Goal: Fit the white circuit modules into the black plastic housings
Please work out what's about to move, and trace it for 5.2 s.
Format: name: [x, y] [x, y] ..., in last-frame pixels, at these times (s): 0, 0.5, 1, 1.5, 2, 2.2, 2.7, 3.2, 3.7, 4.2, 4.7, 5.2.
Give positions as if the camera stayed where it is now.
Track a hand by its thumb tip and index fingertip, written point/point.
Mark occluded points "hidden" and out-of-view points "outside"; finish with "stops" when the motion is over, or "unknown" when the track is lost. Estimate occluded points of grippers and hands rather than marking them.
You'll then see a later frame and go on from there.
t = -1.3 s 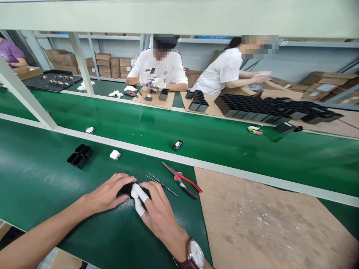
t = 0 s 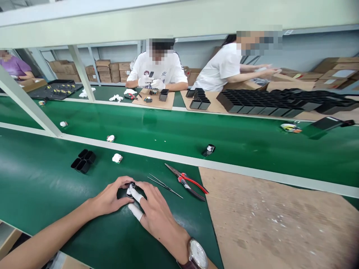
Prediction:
black plastic housing: [129, 190] [131, 190] [131, 190] [132, 193] [133, 195] [133, 195] [133, 196] [132, 196] [132, 195] [131, 196] [132, 195] [138, 193]
white circuit module: [131, 190] [130, 188] [130, 188] [134, 190] [136, 193] [137, 193] [136, 194] [135, 193] [135, 193] [134, 194] [135, 194] [139, 192]
white circuit module: [111, 138] [118, 140] [131, 161] stops
metal tweezers: [165, 186] [158, 181] [157, 182] [148, 191] [146, 191] [147, 192] [148, 193] [147, 193] [148, 192] [146, 192] [147, 191] [155, 182]
left hand: [131, 199]/[133, 179] [122, 141]/[122, 132] [131, 165]/[136, 157] [135, 196]/[139, 177] [139, 201]/[140, 176] [139, 201]/[141, 176] [140, 202]/[141, 177] [140, 202]/[141, 178] [141, 202]/[141, 179] [141, 202]/[141, 179] [140, 202]/[141, 179] [134, 200]/[140, 201]
right hand: [136, 201]/[133, 195] [161, 186]/[156, 177] [164, 187]/[157, 185] [157, 196]/[148, 195] [156, 197]/[151, 204] [156, 196]/[152, 204] [153, 199]/[149, 207] [156, 201]/[150, 208] [155, 198]/[150, 205] [153, 200]/[148, 207] [157, 195]/[151, 200] [160, 189]/[153, 182]

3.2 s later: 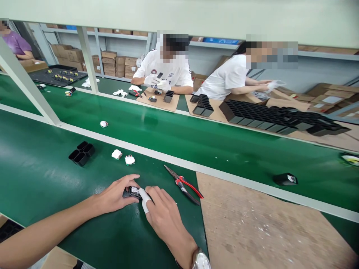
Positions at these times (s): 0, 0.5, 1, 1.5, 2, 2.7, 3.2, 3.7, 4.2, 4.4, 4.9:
black plastic housing: [131, 194] [132, 193] [131, 193] [132, 193] [140, 191] [150, 139] [178, 145] stops
white circuit module: [135, 191] [135, 191] [134, 192] [136, 192] [141, 191] [152, 137] [180, 143] stops
white circuit module: [104, 124] [104, 124] [104, 124] [104, 124] [104, 124] [104, 124] [174, 140] [191, 193] [167, 209] [164, 205] [160, 204]
metal tweezers: [146, 191] [146, 191] [145, 191] [146, 190] [154, 181] [159, 182] [160, 182] [162, 182] [150, 189] [155, 184] [169, 192]
left hand: [137, 199]/[140, 176] [137, 200]/[140, 178] [137, 200]/[140, 177] [136, 199]/[140, 177] [131, 197]/[138, 199] [125, 134]/[121, 134] [153, 142]/[156, 135] [142, 177]/[154, 166] [135, 182]/[141, 184] [132, 183]/[140, 182] [136, 187]/[138, 169]
right hand: [153, 200]/[147, 207] [153, 198]/[148, 204] [151, 199]/[145, 206] [155, 194]/[149, 199] [158, 189]/[152, 181] [162, 189]/[156, 180] [162, 189]/[157, 176] [165, 189]/[158, 184] [153, 195]/[144, 190] [160, 192]/[151, 183] [149, 194]/[145, 190]

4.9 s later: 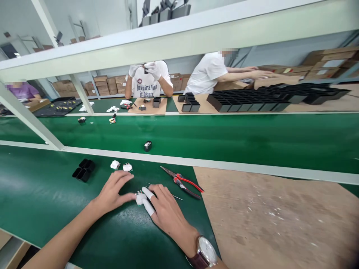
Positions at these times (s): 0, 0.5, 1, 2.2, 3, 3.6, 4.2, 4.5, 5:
black plastic housing: [90, 166] [92, 164] [123, 188] [126, 189] [132, 195] [132, 196] [130, 203] [130, 204] [136, 200]
white circuit module: [140, 198] [139, 203] [134, 195] [132, 184] [125, 189] [127, 189] [128, 192] [127, 194] [127, 197]
white circuit module: [41, 141] [41, 141] [41, 141] [41, 141] [41, 141] [41, 141] [41, 141] [41, 141] [84, 159]
left hand: [135, 194]/[133, 175] [95, 165]/[93, 170] [129, 196]/[126, 179] [132, 195]/[137, 185] [132, 201]/[133, 178] [134, 201]/[134, 179] [135, 209]/[137, 183] [134, 210]/[136, 182] [112, 151]/[114, 144]
right hand: [149, 198]/[145, 195] [140, 203]/[138, 199] [144, 206]/[141, 191] [150, 195]/[144, 184] [146, 202]/[137, 188] [145, 201]/[137, 190] [140, 207]/[138, 203] [139, 207]/[137, 203] [142, 205]/[133, 195]

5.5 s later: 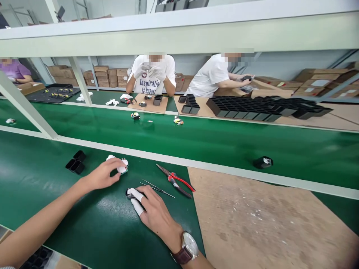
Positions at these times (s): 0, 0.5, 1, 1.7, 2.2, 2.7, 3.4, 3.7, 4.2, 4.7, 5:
black plastic housing: [131, 194] [127, 192] [121, 189] [118, 190] [119, 189] [121, 188] [130, 186] [121, 148] [113, 142] stops
black plastic housing: [78, 167] [78, 167] [78, 167] [78, 167] [78, 167] [78, 167] [78, 167] [78, 167] [78, 167] [88, 171] [103, 181]
white circuit module: [131, 193] [128, 191] [124, 187] [121, 188] [122, 188] [123, 186] [123, 158] [123, 146] [112, 141] stops
white circuit module: [122, 170] [122, 170] [122, 170] [122, 170] [122, 170] [122, 170] [122, 170] [122, 170] [122, 170] [120, 170] [127, 179]
metal tweezers: [158, 188] [148, 186] [142, 191] [137, 191] [138, 190] [143, 183] [146, 182] [154, 179] [154, 178] [149, 184] [149, 184]
left hand: [119, 170]/[126, 167] [130, 200]/[136, 183] [131, 200]/[134, 181] [131, 201]/[136, 183] [131, 200]/[136, 183] [132, 200]/[135, 181] [128, 185]/[127, 189] [119, 149]/[118, 149] [97, 146]/[95, 141] [86, 174]/[85, 176] [100, 186]/[100, 189]
right hand: [136, 199]/[129, 190] [156, 190]/[149, 187] [154, 198]/[149, 206] [148, 197]/[145, 209] [149, 194]/[144, 201] [155, 189]/[149, 190] [154, 192]/[145, 182] [160, 187]/[152, 180] [152, 186]/[147, 180] [129, 179]/[117, 173] [136, 183]/[131, 182]

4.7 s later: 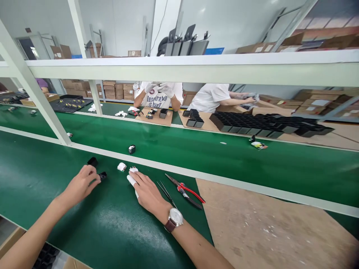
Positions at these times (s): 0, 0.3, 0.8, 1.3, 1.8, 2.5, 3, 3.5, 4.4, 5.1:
black plastic housing: [102, 176] [117, 187] [129, 185] [129, 187] [128, 190] [133, 194] [131, 192] [136, 193] [137, 196] [137, 199]
white circuit module: [132, 178] [138, 187] [141, 194] [145, 194] [144, 204] [143, 197] [143, 200] [145, 196] stops
left hand: [100, 180]/[99, 181] [114, 192]/[113, 195] [135, 190]/[134, 187] [134, 194]/[136, 182] [134, 197]/[136, 183] [134, 213]/[139, 183] [134, 201]/[138, 181] [136, 198]/[141, 179] [137, 202]/[144, 182] [139, 206]/[145, 183]
right hand: [140, 187]/[129, 181] [147, 191]/[142, 190] [150, 190]/[143, 182] [150, 193]/[145, 187] [147, 213]/[141, 194] [151, 203]/[145, 187] [149, 204]/[143, 190] [152, 203]/[147, 192] [151, 205]/[143, 195] [149, 206]/[144, 201]

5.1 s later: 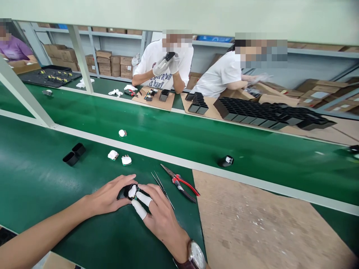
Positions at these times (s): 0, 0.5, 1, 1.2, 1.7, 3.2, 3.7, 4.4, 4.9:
black plastic housing: [127, 192] [126, 189] [129, 189] [130, 189] [129, 189] [129, 194] [129, 194] [132, 194] [132, 186]
white circuit module: [133, 192] [129, 189] [128, 187] [129, 188] [128, 187] [134, 193] [134, 193] [135, 193] hidden
white circuit module: [122, 133] [122, 133] [139, 137] [143, 140] [135, 164] stops
metal tweezers: [164, 191] [164, 191] [164, 191] [164, 191] [159, 180] [143, 191] [143, 191] [160, 183] [160, 183]
left hand: [129, 198]/[137, 175] [127, 198]/[133, 169] [140, 143]/[142, 134] [144, 143]/[147, 139] [131, 177]/[136, 165] [132, 200]/[138, 177] [132, 199]/[138, 177] [129, 198]/[135, 192] [130, 181]/[129, 179]
right hand: [140, 201]/[135, 197] [134, 198]/[130, 191] [133, 200]/[131, 185] [138, 198]/[134, 186] [161, 183]/[159, 181] [152, 197]/[147, 205] [151, 197]/[145, 202] [142, 199]/[136, 195] [140, 199]/[142, 179]

